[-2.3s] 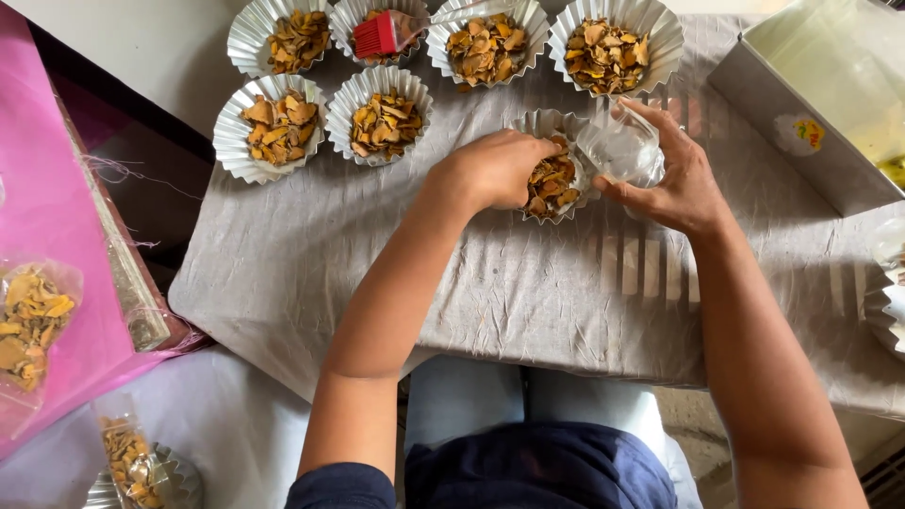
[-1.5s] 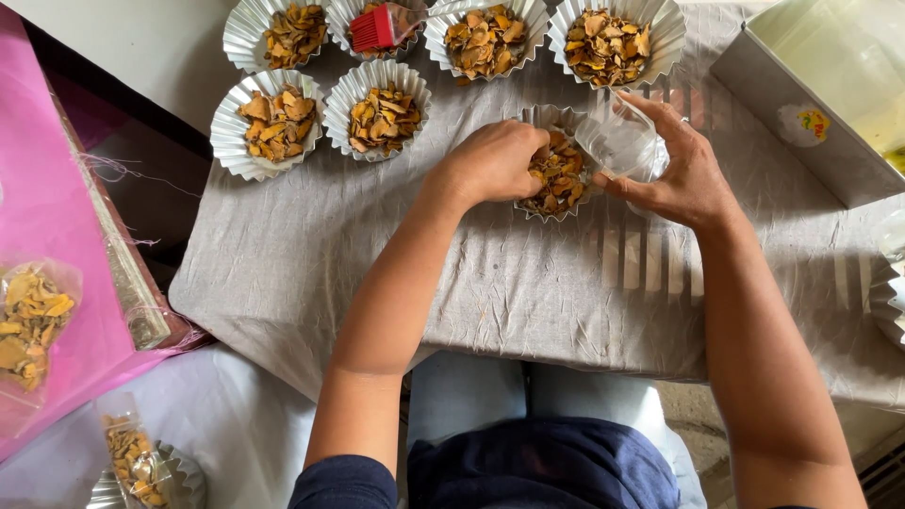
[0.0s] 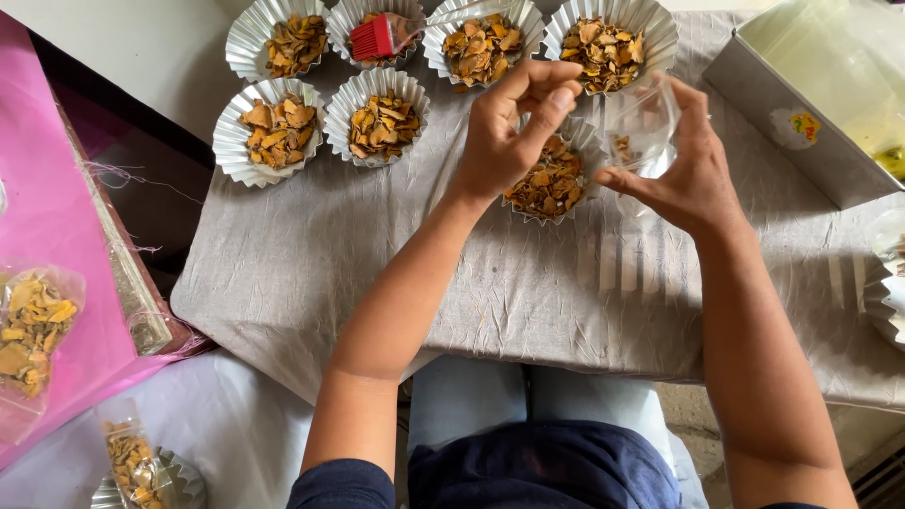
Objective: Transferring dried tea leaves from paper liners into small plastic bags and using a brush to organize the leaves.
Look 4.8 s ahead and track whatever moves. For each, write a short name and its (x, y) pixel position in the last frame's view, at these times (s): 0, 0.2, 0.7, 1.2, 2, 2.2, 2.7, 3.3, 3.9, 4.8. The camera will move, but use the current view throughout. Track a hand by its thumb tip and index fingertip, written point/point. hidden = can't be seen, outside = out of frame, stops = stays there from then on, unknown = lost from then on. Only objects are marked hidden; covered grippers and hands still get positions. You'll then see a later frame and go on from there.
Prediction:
small clear plastic bag: (635, 134) (659, 122) (636, 153) (622, 150) (611, 149) (618, 145) (657, 130) (633, 144) (628, 145) (617, 146)
bunch of dried tea leaves: (546, 182) (546, 182) (563, 177) (556, 175) (578, 112) (584, 123) (654, 145) (631, 158) (632, 163) (607, 144)
left hand: (568, 100)/(579, 76) (561, 129)/(569, 121) (561, 190)/(555, 173) (546, 168)/(555, 163) (588, 116)/(592, 90) (591, 119)/(598, 99) (553, 123)/(575, 112) (559, 192)/(559, 153) (555, 178)/(559, 146) (607, 139)/(622, 85)
right hand: (598, 180)/(656, 84) (618, 157)/(679, 72) (610, 193)/(631, 107) (603, 196)/(626, 102) (587, 197)/(624, 95) (586, 196)/(627, 94) (606, 172)/(675, 71) (595, 186)/(651, 79) (601, 198)/(648, 85) (589, 199)/(630, 96)

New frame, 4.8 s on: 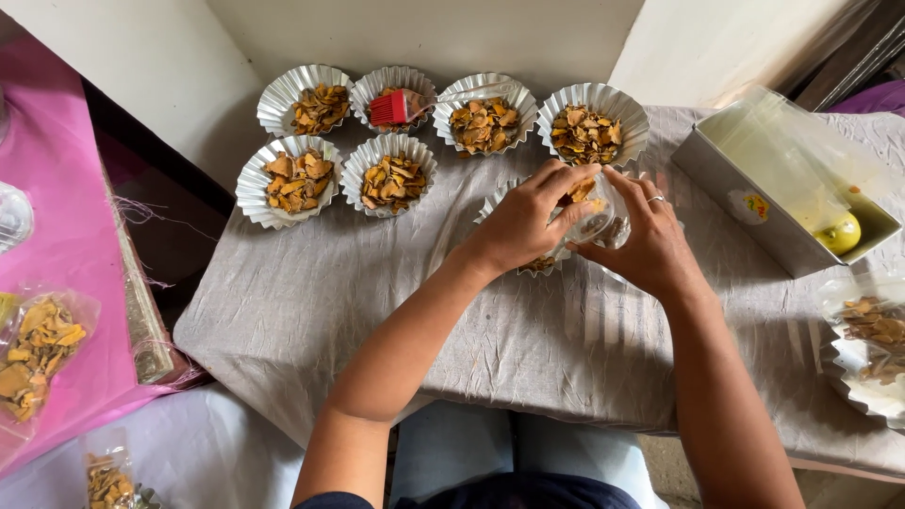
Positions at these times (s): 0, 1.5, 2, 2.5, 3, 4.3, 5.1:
small clear plastic bag: (600, 212) (616, 203) (658, 196) (615, 204) (613, 207) (592, 218) (659, 192)
bunch of dried tea leaves: (591, 209) (621, 220) (657, 217) (621, 222) (619, 224) (599, 232) (659, 192)
left hand: (591, 206)/(603, 163) (597, 210)/(607, 204) (549, 208)/(553, 201) (511, 249)/(514, 246) (514, 250)/(521, 240) (584, 194)/(587, 174) (559, 183)/(573, 171)
right hand: (575, 256)/(610, 171) (570, 256)/(636, 152) (595, 224)/(677, 137) (575, 238)/(633, 148) (578, 241)/(633, 149) (553, 261)/(598, 167) (617, 232)/(679, 145)

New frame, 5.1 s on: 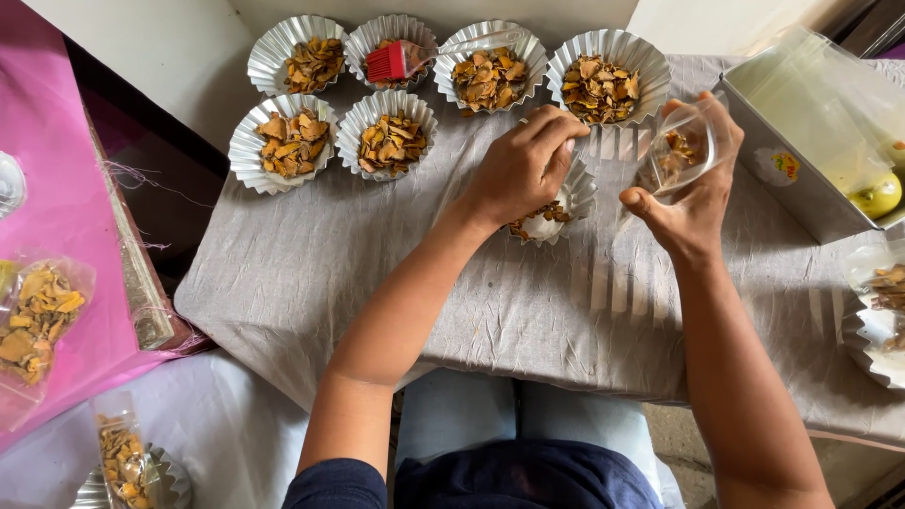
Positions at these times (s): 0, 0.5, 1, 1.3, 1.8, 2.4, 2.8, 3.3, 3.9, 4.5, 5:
small clear plastic bag: (679, 153) (682, 160) (649, 178) (642, 168) (630, 169) (624, 172) (624, 172) (617, 176) (599, 185) (641, 169) (623, 170)
bunch of dried tea leaves: (679, 153) (671, 172) (647, 197) (642, 185) (634, 185) (629, 190) (629, 188) (621, 194) (604, 198) (637, 180) (620, 183)
left hand: (568, 144)/(583, 130) (561, 152)/(579, 138) (520, 208)/(563, 210) (546, 216)/(560, 219) (526, 236)/(543, 207) (506, 224)/(519, 212) (519, 206)/(529, 200) (524, 212)/(535, 208) (589, 162)/(597, 143) (541, 173)/(564, 186) (535, 228)/(530, 225)
right hand: (629, 197)/(704, 98) (630, 175)/(696, 110) (609, 181)/(652, 125) (600, 187)/(645, 125) (592, 194)/(636, 124) (580, 199)/(629, 125) (580, 200)/(629, 126) (579, 210)/(624, 131) (565, 218)/(600, 132) (597, 191)/(654, 114) (582, 199)/(633, 121)

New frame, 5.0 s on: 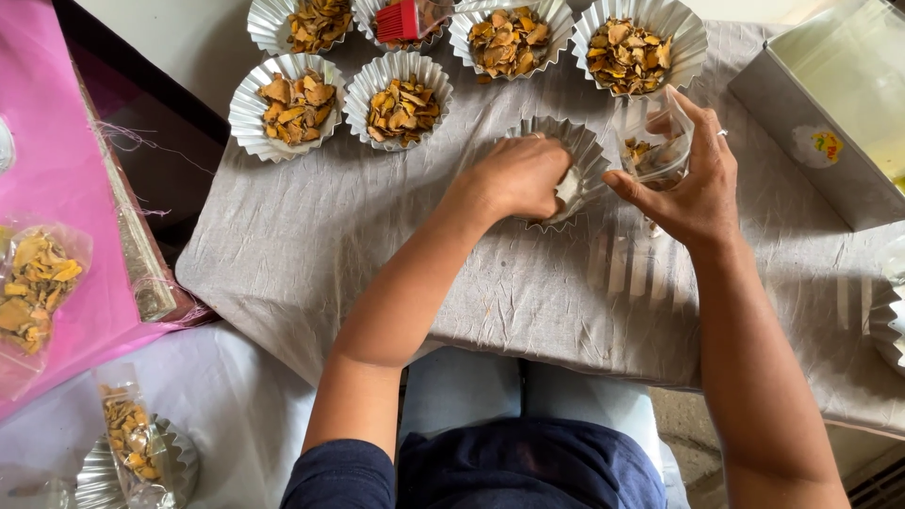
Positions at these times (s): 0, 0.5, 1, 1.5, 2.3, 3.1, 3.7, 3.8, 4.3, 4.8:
small clear plastic bag: (655, 146) (651, 145) (643, 147) (639, 149) (639, 149) (627, 166) (620, 165) (618, 164) (618, 163) (649, 153)
fluted foil cup: (554, 173) (554, 173) (554, 173) (545, 171) (554, 157) (553, 169) (550, 159) (541, 157) (538, 159) (549, 161)
bunch of dried tea leaves: (651, 160) (647, 160) (640, 164) (637, 166) (637, 167) (637, 188) (636, 188) (635, 188) (637, 187) (665, 177)
left hand: (552, 206)/(547, 202) (524, 207)/(555, 168) (528, 193)/(528, 210) (511, 190)/(531, 205) (524, 146)/(535, 146) (515, 178)/(532, 171) (550, 168)/(548, 146) (557, 165)/(558, 140) (564, 145)/(570, 133) (553, 150)/(556, 155)
right hand: (607, 176)/(670, 90) (606, 176)/(667, 92) (601, 182)/(656, 97) (599, 184)/(653, 98) (599, 187)/(651, 100) (602, 205)/(617, 128) (592, 211)/(617, 132) (590, 213)/(614, 135) (591, 209)/(614, 132) (623, 197)/(655, 106)

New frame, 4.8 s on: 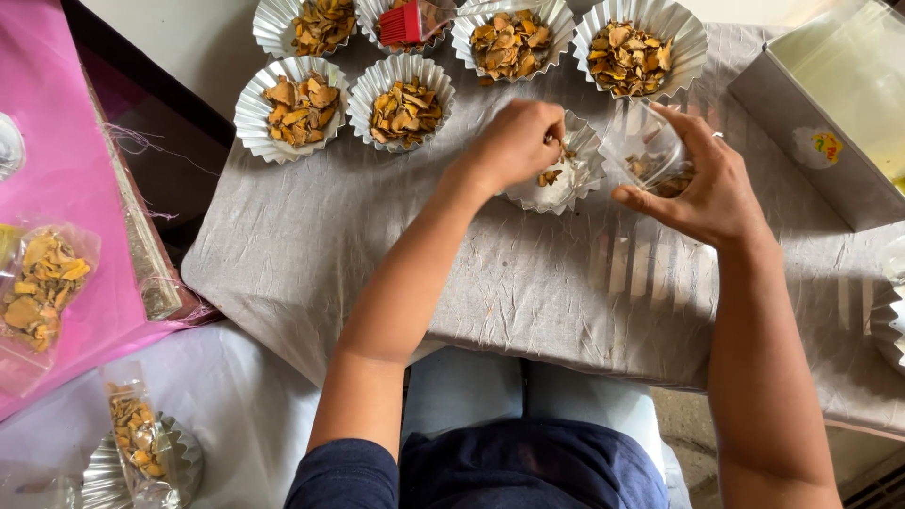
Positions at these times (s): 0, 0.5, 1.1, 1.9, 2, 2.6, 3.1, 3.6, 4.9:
small clear plastic bag: (646, 153) (633, 159) (643, 151) (641, 155) (641, 154) (638, 155) (636, 158) (637, 159) (619, 164)
bunch of dried tea leaves: (662, 177) (640, 176) (650, 168) (646, 170) (647, 170) (643, 172) (641, 174) (643, 174) (625, 179)
left hand: (552, 151)/(554, 156) (612, 143)/(633, 140) (527, 156)/(548, 168) (542, 141)/(556, 156) (528, 137)/(553, 145) (536, 158)/(542, 173) (526, 186)/(546, 187) (547, 165)/(546, 174) (534, 169)/(551, 169)
right hand: (621, 197)/(651, 106) (596, 206)/(634, 107) (611, 193)/(655, 99) (607, 197)/(648, 102) (608, 198)/(651, 102) (605, 196)/(645, 104) (603, 198)/(639, 106) (604, 201)/(641, 106) (590, 208)/(622, 114)

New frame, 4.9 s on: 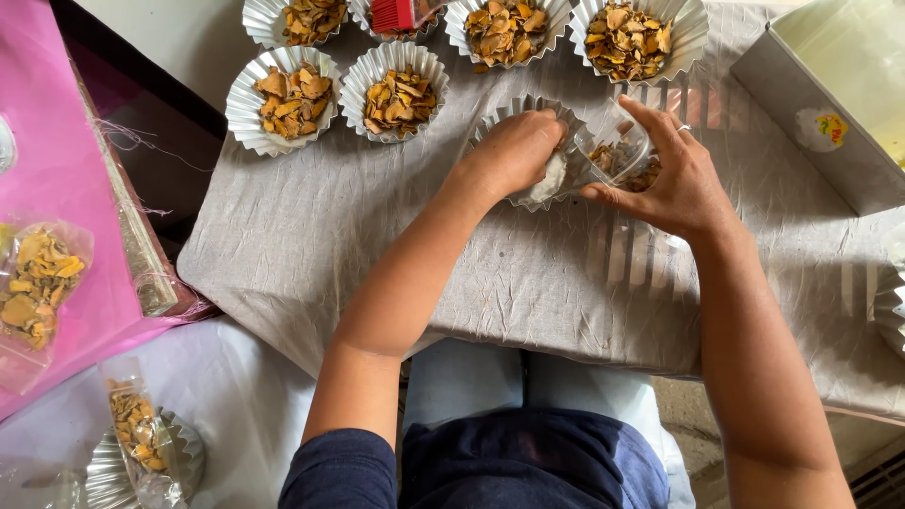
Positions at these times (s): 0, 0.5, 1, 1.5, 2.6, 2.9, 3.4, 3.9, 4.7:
left hand: (533, 158)/(550, 158) (531, 157)/(543, 165) (570, 124)/(571, 124) (512, 126)/(515, 147) (544, 166)/(550, 165) (549, 169)/(556, 169) (529, 155)/(543, 147) (592, 117)/(596, 110) (531, 163)/(535, 163)

